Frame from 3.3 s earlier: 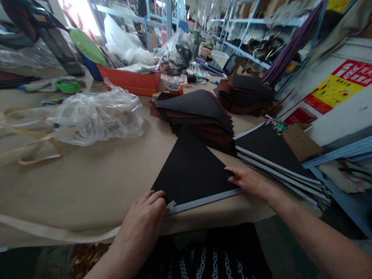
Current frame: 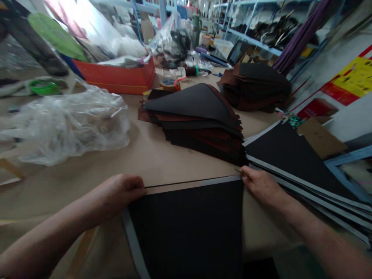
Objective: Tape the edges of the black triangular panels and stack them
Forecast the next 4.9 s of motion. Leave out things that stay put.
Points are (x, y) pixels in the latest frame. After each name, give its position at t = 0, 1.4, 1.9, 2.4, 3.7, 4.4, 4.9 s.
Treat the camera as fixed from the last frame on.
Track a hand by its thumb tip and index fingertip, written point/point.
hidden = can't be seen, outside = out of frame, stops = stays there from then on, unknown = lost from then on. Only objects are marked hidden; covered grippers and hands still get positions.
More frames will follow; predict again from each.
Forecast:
black triangular panel: (189, 229) (195, 231) (195, 231) (195, 231) (195, 231) (195, 231) (273, 165)
long strip of tan-backed tape: (148, 188) hidden outside outside hidden outside (34, 241)
yellow-handled cutter blade: (239, 171) hidden (233, 172) (143, 187) (142, 214) outside outside

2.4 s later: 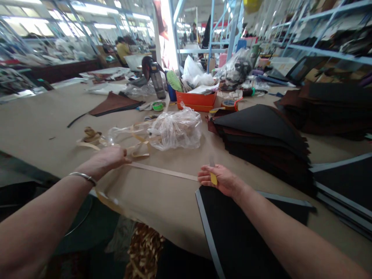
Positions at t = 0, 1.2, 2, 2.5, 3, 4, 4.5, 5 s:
black triangular panel: (247, 229) (247, 229) (247, 229) (368, 191) outside outside stops
black triangular panel: (259, 122) (259, 122) (259, 122) (259, 122) (259, 122) (254, 145) (263, 189) (263, 189)
long strip of tan-backed tape: (137, 165) hidden (156, 185) (167, 185) (171, 183) (144, 173) (165, 194) (192, 197)
yellow-handled cutter blade: (213, 177) (209, 197) outside outside outside (297, 185) (312, 247) (308, 242)
right hand: (205, 166)/(204, 168) (207, 188)/(204, 180) outside outside outside (299, 178)/(286, 173) (301, 250)/(286, 233) (306, 237)/(312, 246)

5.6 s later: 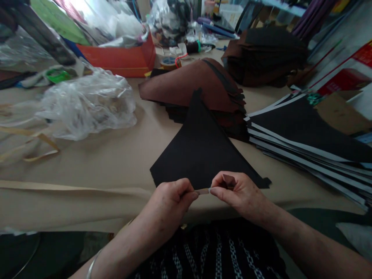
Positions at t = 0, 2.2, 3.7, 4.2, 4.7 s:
long strip of tan-backed tape: (81, 188) (145, 184) (40, 192) (32, 189) outside
yellow-handled cutter blade: (228, 181) (239, 163) (215, 179) (167, 187) (161, 182)
left hand: (194, 194)/(187, 206) (135, 184)/(124, 192) (18, 186)/outside (9, 184)/outside (129, 190)/(130, 187)
right hand: (211, 191)/(214, 194) (234, 172)/(225, 171) (205, 176)/(203, 181) (159, 182)/(161, 188) (153, 176)/(156, 183)

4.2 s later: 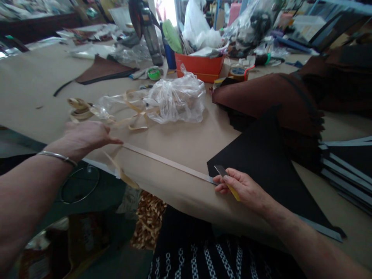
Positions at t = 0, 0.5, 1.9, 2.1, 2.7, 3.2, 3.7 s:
black triangular panel: (267, 163) (267, 163) (267, 163) (267, 163) (270, 189) (273, 215) (267, 227)
long strip of tan-backed tape: (131, 147) (128, 147) (116, 159) (130, 166) (150, 159) (159, 176) (170, 166)
yellow-handled cutter blade: (228, 184) (229, 178) (229, 197) (296, 183) hidden hidden (301, 209)
left hand: (127, 140)/(105, 138) (194, 173)/(194, 171) (211, 188)/(203, 196) (214, 189)/(210, 196) (217, 193)/(219, 195) (219, 207)/(220, 210) (276, 208)/(265, 216)
right hand: (223, 177)/(221, 183) (225, 170)/(222, 177) (229, 188)/(222, 173) (288, 174)/(284, 177) (318, 248)/(318, 254) outside (300, 213)/(293, 200)

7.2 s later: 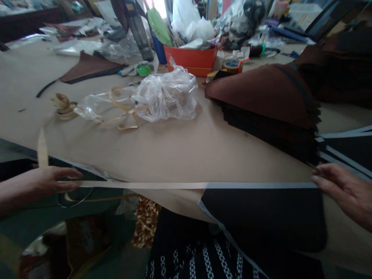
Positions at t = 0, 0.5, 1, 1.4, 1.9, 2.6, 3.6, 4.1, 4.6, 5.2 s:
black triangular panel: (264, 217) (264, 217) (264, 217) (264, 217) (264, 217) (264, 217) (271, 207) (256, 207) (264, 216) (264, 216)
long strip of tan-backed tape: (96, 184) (80, 179) (79, 182) (80, 181) (85, 178) (96, 182) (220, 201) (208, 193) (192, 197) (129, 186)
yellow-handled cutter blade: (314, 167) (224, 191) (215, 209) (212, 209) (213, 207) (215, 206) (248, 212) (266, 216) hidden hidden
right hand: (310, 181)/(309, 177) (216, 180)/(213, 186) (210, 196)/(210, 180) (210, 198)/(205, 185) (211, 194)/(207, 181) (214, 198)/(209, 183) (249, 208)/(237, 195) (283, 219)/(265, 212) (307, 179)/(307, 182) (298, 179)/(306, 182)

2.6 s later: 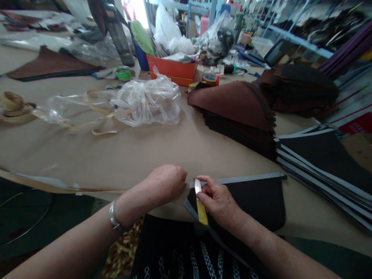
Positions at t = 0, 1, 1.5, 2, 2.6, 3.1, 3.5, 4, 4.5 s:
black triangular panel: (247, 203) (247, 197) (235, 198) (242, 205) stops
long strip of tan-backed tape: (70, 191) (205, 196) (194, 192) (179, 200) (111, 193) (99, 192) (70, 187) (67, 188) (56, 192)
yellow-handled cutter blade: (201, 203) (229, 204) (244, 205) hidden hidden hidden (268, 168) (198, 177) (206, 179)
left hand: (183, 183)/(179, 188) (202, 192)/(191, 203) (196, 192)/(183, 202) unknown
right hand: (200, 196)/(195, 182) (230, 201)/(219, 191) (256, 205)/(242, 202) (272, 172)/(272, 174) (266, 173)/(271, 174) (266, 173)/(272, 174) (261, 171)/(264, 169) (198, 183)/(201, 182) (208, 180)/(207, 189)

